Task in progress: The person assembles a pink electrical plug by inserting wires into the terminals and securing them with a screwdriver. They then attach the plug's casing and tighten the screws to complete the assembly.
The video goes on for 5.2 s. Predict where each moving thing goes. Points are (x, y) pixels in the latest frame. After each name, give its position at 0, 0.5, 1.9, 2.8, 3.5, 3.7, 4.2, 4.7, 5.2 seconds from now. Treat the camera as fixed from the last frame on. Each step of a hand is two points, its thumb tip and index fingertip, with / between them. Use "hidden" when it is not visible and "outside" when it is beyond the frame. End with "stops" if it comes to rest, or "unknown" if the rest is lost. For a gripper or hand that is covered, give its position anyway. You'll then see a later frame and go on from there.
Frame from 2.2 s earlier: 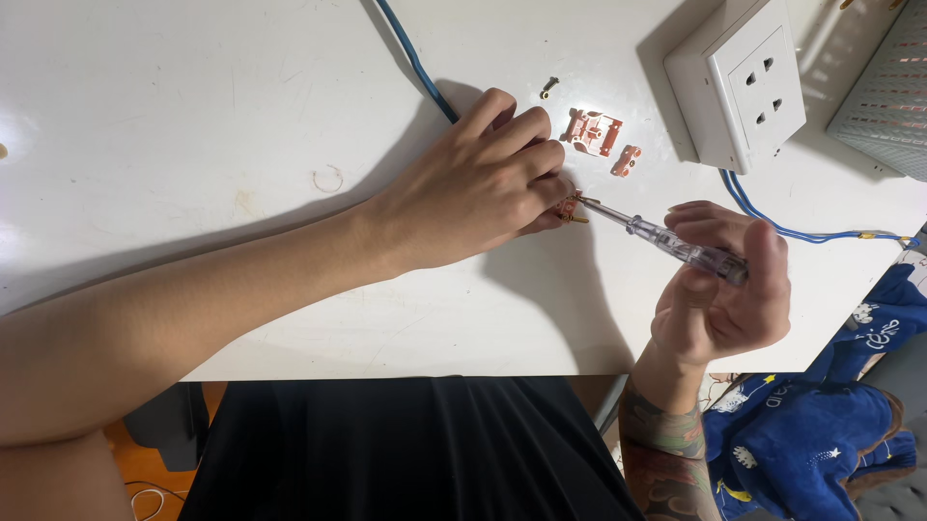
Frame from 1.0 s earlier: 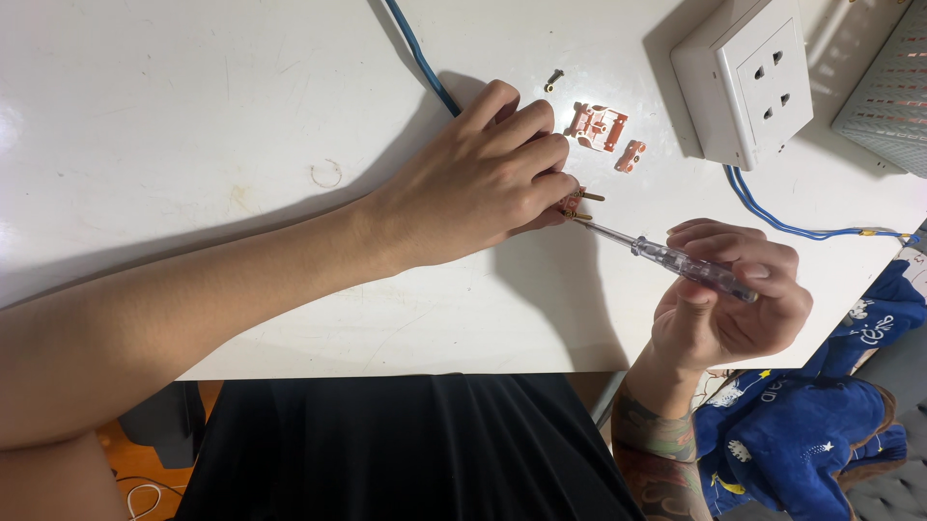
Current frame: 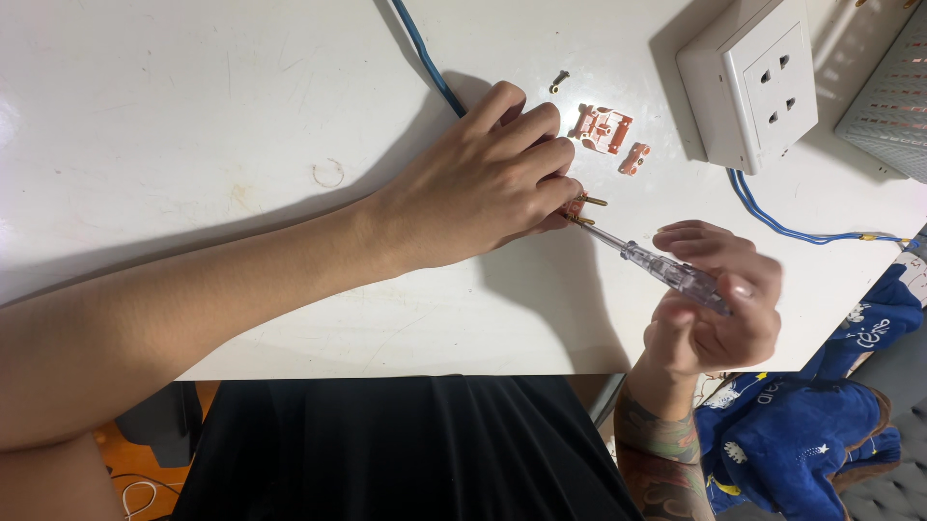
clear-handled tester screwdriver: (652, 263) (662, 254) (660, 255) (657, 259) (653, 262) (652, 262) (727, 190) (720, 216) (794, 274)
blue cable with stripped wire ends: (423, 52) (427, 55) (427, 55) (426, 53) (425, 50) (423, 49) outside outside outside
left hand: (564, 186)/(543, 186) (550, 171)/(543, 184) (553, 168)/(535, 183) (558, 175)/(538, 187) (565, 175)/(530, 186) (547, 165)/(532, 183) (571, 206)/(564, 171) (568, 223)/(593, 179) (530, 207)/(536, 171)
right hand: (682, 308)/(734, 281) (712, 292)/(807, 260) (731, 285)/(774, 265) (715, 320)/(757, 286) (690, 306)/(727, 287) (696, 308)/(740, 273) (728, 226)/(729, 241) (669, 223)/(691, 200) (565, 233)/(596, 188)

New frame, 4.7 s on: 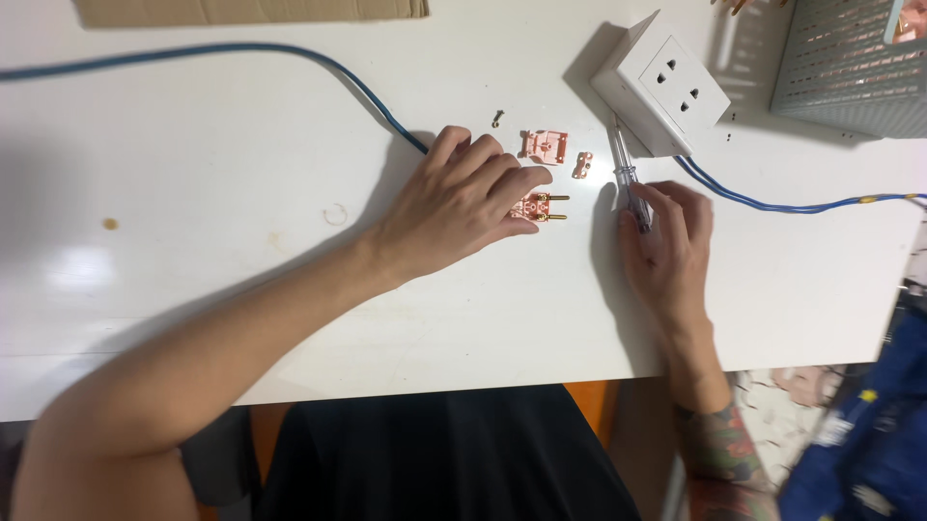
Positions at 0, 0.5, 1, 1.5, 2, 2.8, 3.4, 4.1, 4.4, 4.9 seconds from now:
clear-handled tester screwdriver: (629, 178) (676, 201) (751, 238) stops
blue cable with stripped wire ends: (261, 46) (211, 65) (185, 70) (170, 72) (168, 75) (186, 76) (183, 69) (189, 70) (196, 76) (196, 73)
brass plug pin: (555, 217) (558, 223) (558, 222) (557, 223) (557, 223) (551, 232) stops
left hand: (535, 226)/(533, 179) (492, 213)/(488, 184) (484, 195)/(478, 189) (481, 194)/(475, 191) (481, 204)/(472, 199) (525, 240)/(536, 198) (523, 229)/(524, 206) stops
right hand: (630, 212)/(638, 187) (530, 231)/(544, 189) (538, 224)/(550, 193) (539, 226)/(551, 195) (537, 226)/(551, 196) (549, 213)/(557, 192) (543, 214)/(548, 202) (542, 212)/(550, 199) stops

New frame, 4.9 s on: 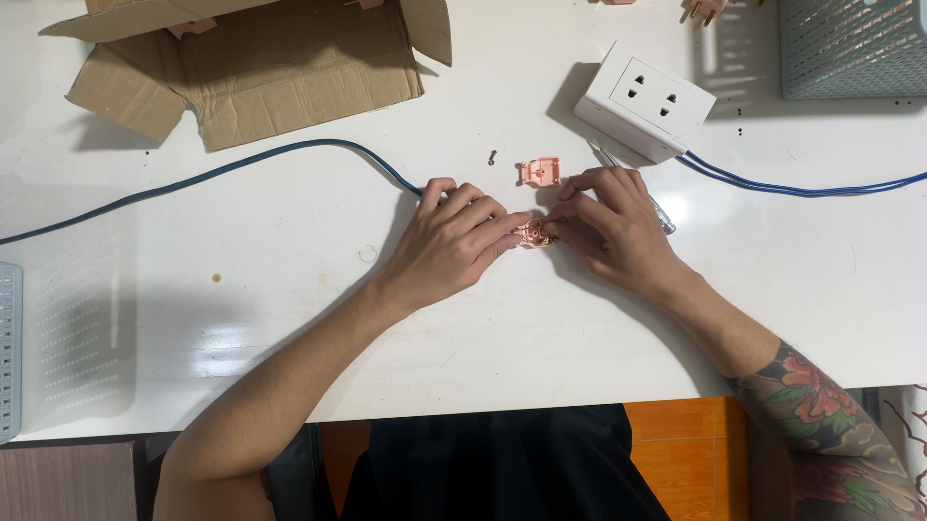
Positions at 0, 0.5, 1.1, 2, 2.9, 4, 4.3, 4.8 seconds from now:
right hand: (550, 224)/(554, 216) (545, 228)/(549, 211) (548, 225)/(549, 215) (549, 225)/(552, 218) (541, 237)/(542, 227) (556, 228)/(549, 216) (543, 241)/(539, 226) (534, 246)/(534, 223)

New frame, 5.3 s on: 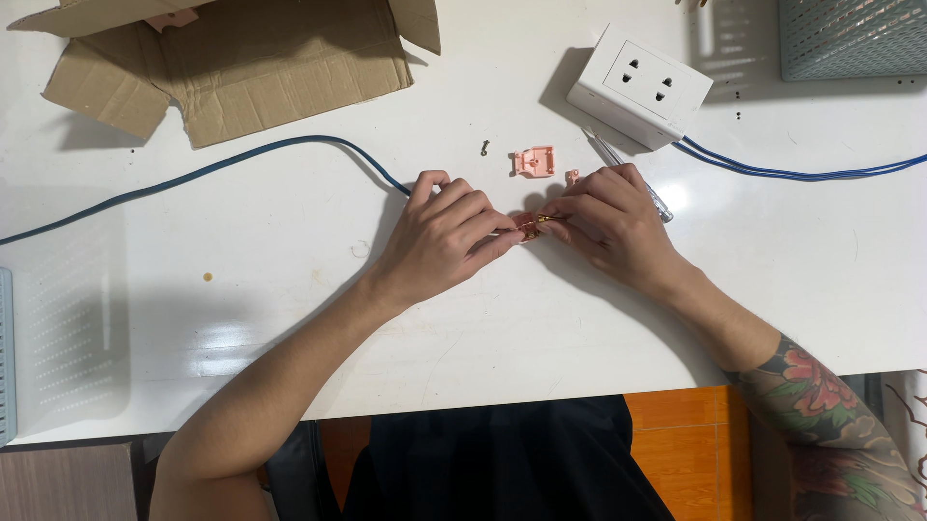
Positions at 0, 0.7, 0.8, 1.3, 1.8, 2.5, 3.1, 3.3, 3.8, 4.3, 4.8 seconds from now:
brass plug pin: (547, 219) (547, 198) stops
brass plug pin: (533, 234) (539, 229) (538, 229) (533, 235) (534, 236) (534, 234) (536, 231) (533, 233) (554, 200) stops
left hand: (521, 231)/(509, 228) (516, 233)/(506, 227) (517, 232)/(508, 226) (519, 237)/(507, 227) (513, 233)/(501, 234) (520, 239)/(518, 214) (527, 249)/(524, 212) (520, 238)/(511, 226) (517, 231)/(508, 227) (519, 232)/(513, 226) (518, 236)/(516, 228)
right hand: (544, 222)/(547, 210) (549, 206)/(552, 189) (540, 233)/(545, 210) (539, 234)/(547, 224) (542, 235)/(554, 229) (537, 237)/(546, 226) (543, 232)/(552, 225) (542, 234)/(550, 226) (559, 207)/(567, 198) (545, 227)/(545, 201) (536, 240)/(545, 224)

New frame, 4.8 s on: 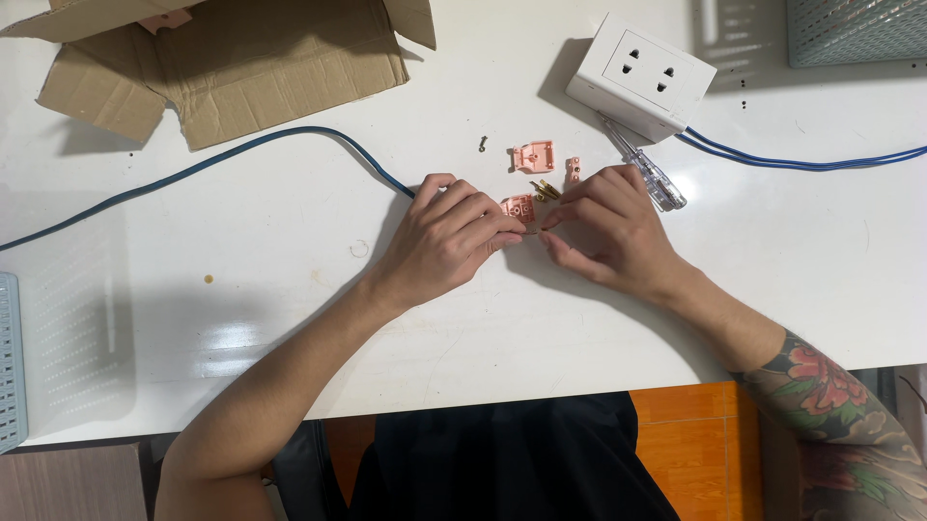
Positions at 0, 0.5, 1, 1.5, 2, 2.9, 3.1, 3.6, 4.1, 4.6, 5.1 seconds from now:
blue cable with stripped wire ends: (251, 145) (233, 149) (241, 145) (249, 139) (231, 151) (262, 133) stops
brass plug pin: (550, 190) (550, 190) (550, 190) (550, 190) (550, 190) (550, 190) (550, 190) (550, 190) (550, 191) (551, 194) (584, 145)
left hand: (518, 234)/(516, 226) (490, 173)/(502, 155) (501, 21)/outside (489, 123)/(494, 83) (456, 86)/(452, 86) (531, 199)/(542, 168) (521, 181)/(529, 147) (476, 146)/(479, 108) (483, 150)/(478, 103) (484, 151)/(478, 104) (495, 155)/(486, 103)
right hand: (536, 237)/(546, 221) (581, 183)/(587, 174) (585, 189)/(584, 182) (572, 193)/(574, 179) (572, 190)/(573, 174) (535, 202)/(534, 189) (541, 197)/(541, 177) (582, 175)/(580, 163) (561, 191)/(567, 180) (565, 181)/(571, 178) (602, 152)/(601, 142)

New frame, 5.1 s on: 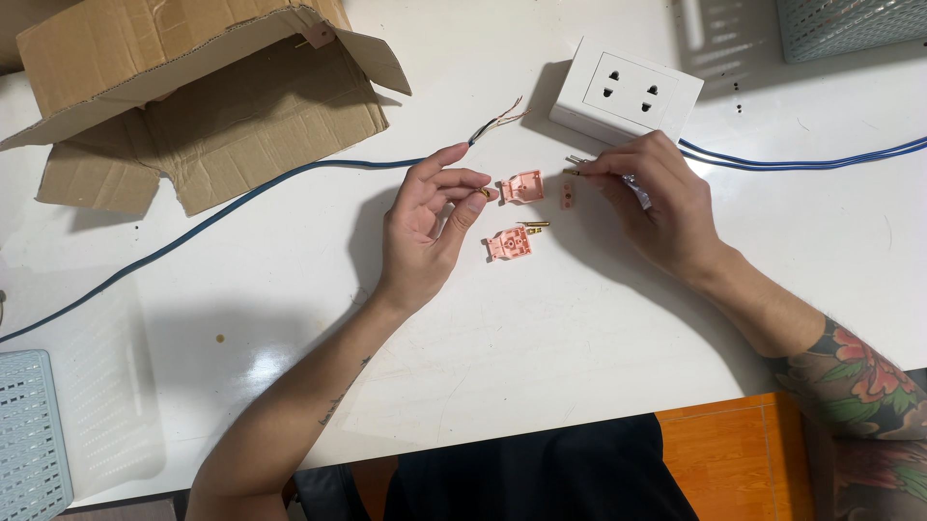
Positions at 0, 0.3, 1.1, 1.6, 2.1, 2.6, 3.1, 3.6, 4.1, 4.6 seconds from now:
brass plug pin: (572, 171) (557, 196) (528, 227) (527, 239) (589, 162) (530, 245) (530, 251) stops
tiny brass terminal screw: (485, 192) (495, 199) (524, 229) (524, 237) hidden hidden hidden hidden hidden hidden
left hand: (478, 199)/(464, 149) (488, 207)/(472, 156) (516, 235)/(518, 195) (518, 239)/(519, 196) (520, 232)/(515, 185) (518, 258)/(526, 219) (517, 256)/(518, 233) (518, 258)/(514, 247) stops
right hand: (591, 178)/(588, 170) (577, 197)/(565, 189) (547, 224)/(538, 219) (537, 239)/(530, 229) (598, 162)/(599, 156) (536, 242)/(536, 238) (529, 251)/(530, 241) (534, 251)/(531, 245) (538, 254)/(535, 251) (542, 254)/(538, 249)

